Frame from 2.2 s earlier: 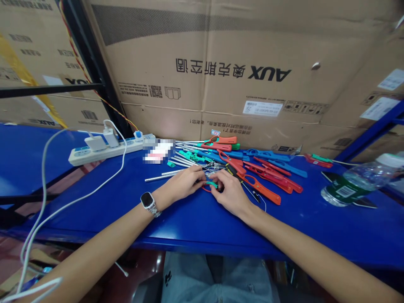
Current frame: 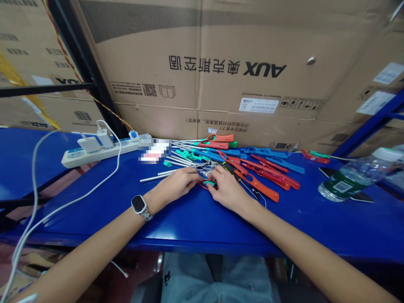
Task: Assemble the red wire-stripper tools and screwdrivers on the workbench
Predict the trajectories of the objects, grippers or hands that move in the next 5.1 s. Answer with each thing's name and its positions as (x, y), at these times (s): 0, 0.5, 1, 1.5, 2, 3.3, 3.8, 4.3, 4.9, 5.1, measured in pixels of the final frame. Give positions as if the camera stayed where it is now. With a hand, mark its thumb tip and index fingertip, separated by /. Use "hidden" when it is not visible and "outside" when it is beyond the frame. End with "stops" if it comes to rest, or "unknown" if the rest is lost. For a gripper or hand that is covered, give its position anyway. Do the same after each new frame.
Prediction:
red plastic handle cover: (235, 163) (235, 163) (235, 163) (235, 163) (235, 163) (235, 163) (233, 159) (230, 157) (228, 156) (227, 152)
left hand: (199, 180)/(204, 183) (199, 179)/(204, 183) (199, 181)/(206, 178) (203, 183)/(207, 183) (201, 182)/(205, 183) (200, 189)/(212, 183) (205, 168)/(215, 165) (216, 153)/(223, 151) (215, 156)/(221, 154) (217, 151)/(221, 151)
right hand: (208, 184)/(207, 183) (210, 181)/(210, 184) (211, 185)/(209, 187) (211, 186)/(211, 180) (211, 186)/(213, 185) (212, 187)/(213, 188) (233, 160)/(229, 159) (228, 163)/(227, 158) (227, 162)/(224, 158) (230, 153)/(225, 153)

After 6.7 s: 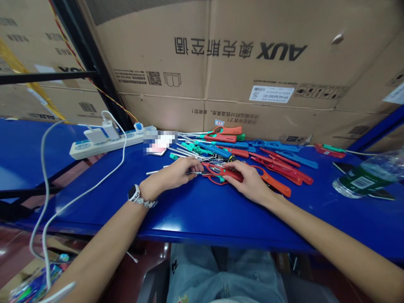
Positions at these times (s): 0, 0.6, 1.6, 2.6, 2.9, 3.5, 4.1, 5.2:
red lighter body with metal tube and green trigger: (216, 178) (216, 178) (216, 176) (215, 178) (216, 177) (215, 177) (209, 173) (211, 175)
red plastic handle cover: (224, 172) (224, 172) (226, 170) (222, 170) (220, 170) (221, 171) (215, 170) (217, 171)
left hand: (197, 175)/(203, 173) (199, 172)/(204, 175) (200, 169)/(211, 171) (197, 172)/(202, 173) (199, 170)/(206, 172) (199, 172)/(206, 172) stops
right hand: (224, 176)/(221, 168) (225, 176)/(222, 170) (226, 175)/(224, 166) (224, 176)/(216, 168) (223, 176)/(215, 169) (224, 176)/(216, 169) (206, 173)/(208, 174) (208, 174)/(206, 175)

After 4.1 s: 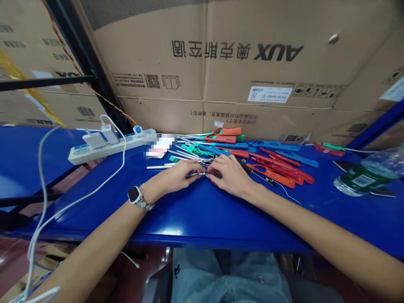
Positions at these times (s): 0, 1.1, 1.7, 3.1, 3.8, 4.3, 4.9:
red lighter body with metal tube and green trigger: (210, 175) (212, 177) (213, 180) (220, 182) (218, 179) stops
red plastic handle cover: (217, 172) (218, 173) (220, 174) (227, 170) (223, 163) (227, 157) (225, 173)
left hand: (201, 175)/(207, 175) (203, 174)/(206, 176) (203, 177)/(208, 180) (210, 180)/(214, 177) (205, 177)/(206, 176) (227, 159)/(221, 161) (214, 175)/(215, 167)
right hand: (207, 175)/(209, 175) (209, 175)/(207, 177) (210, 178)/(211, 181) (218, 175)/(219, 173) (224, 161)/(220, 163) (230, 165)/(225, 165) (224, 183)/(218, 170)

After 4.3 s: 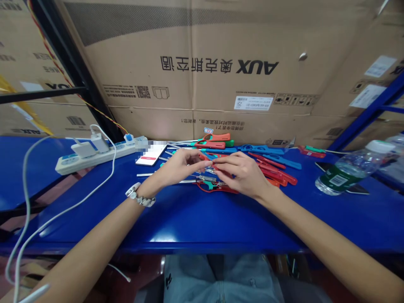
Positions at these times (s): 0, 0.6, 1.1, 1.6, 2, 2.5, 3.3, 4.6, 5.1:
red lighter body with metal tube and green trigger: (207, 185) (205, 185) (205, 185) (206, 186) (206, 185) (206, 186) (207, 181) (219, 166) (217, 169)
red plastic handle cover: (213, 163) (213, 178) (213, 183) (214, 185) (212, 185) (213, 185) (211, 181) (213, 169) (211, 171)
left hand: (212, 165)/(208, 168) (202, 181)/(203, 173) (195, 172)/(197, 176) (200, 181)/(202, 179) (212, 193)/(206, 182) (213, 193)/(208, 185) (214, 187)/(208, 163) (218, 171)/(214, 176) (218, 175)/(216, 182)
right hand: (216, 171)/(212, 171) (212, 188)/(206, 175) (210, 192)/(203, 179) (212, 193)/(204, 180) (215, 184)/(208, 181) (214, 184)/(215, 186) (212, 177)/(218, 180) (221, 160)/(221, 168) (219, 164)/(217, 171)

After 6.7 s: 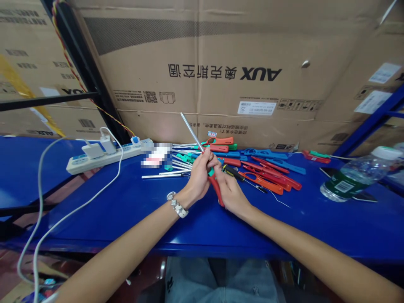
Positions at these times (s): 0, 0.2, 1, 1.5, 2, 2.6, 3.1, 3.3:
red lighter body with metal tube and green trigger: (210, 171) (211, 171) (175, 164) (167, 156) (168, 156) (194, 169) stops
red plastic handle cover: (217, 188) (217, 189) (159, 189) (165, 159) (165, 158) hidden hidden hidden
small green plastic collar: hidden hidden hidden hidden (183, 152) (234, 155) (229, 160) (228, 163)
left hand: (215, 144)/(208, 163) (211, 148)/(216, 159) (189, 156)/(186, 164) (175, 153)/(173, 162) (175, 155)/(172, 164) (199, 170)/(198, 175) (197, 172)/(194, 178) (197, 172)/(192, 179)
right hand: (215, 169)/(215, 188) (213, 171)/(215, 188) (200, 163)/(199, 164) (185, 159)/(184, 157) (184, 158)/(184, 156) (234, 154)/(233, 156) (229, 157)/(231, 161) (228, 161)/(231, 161)

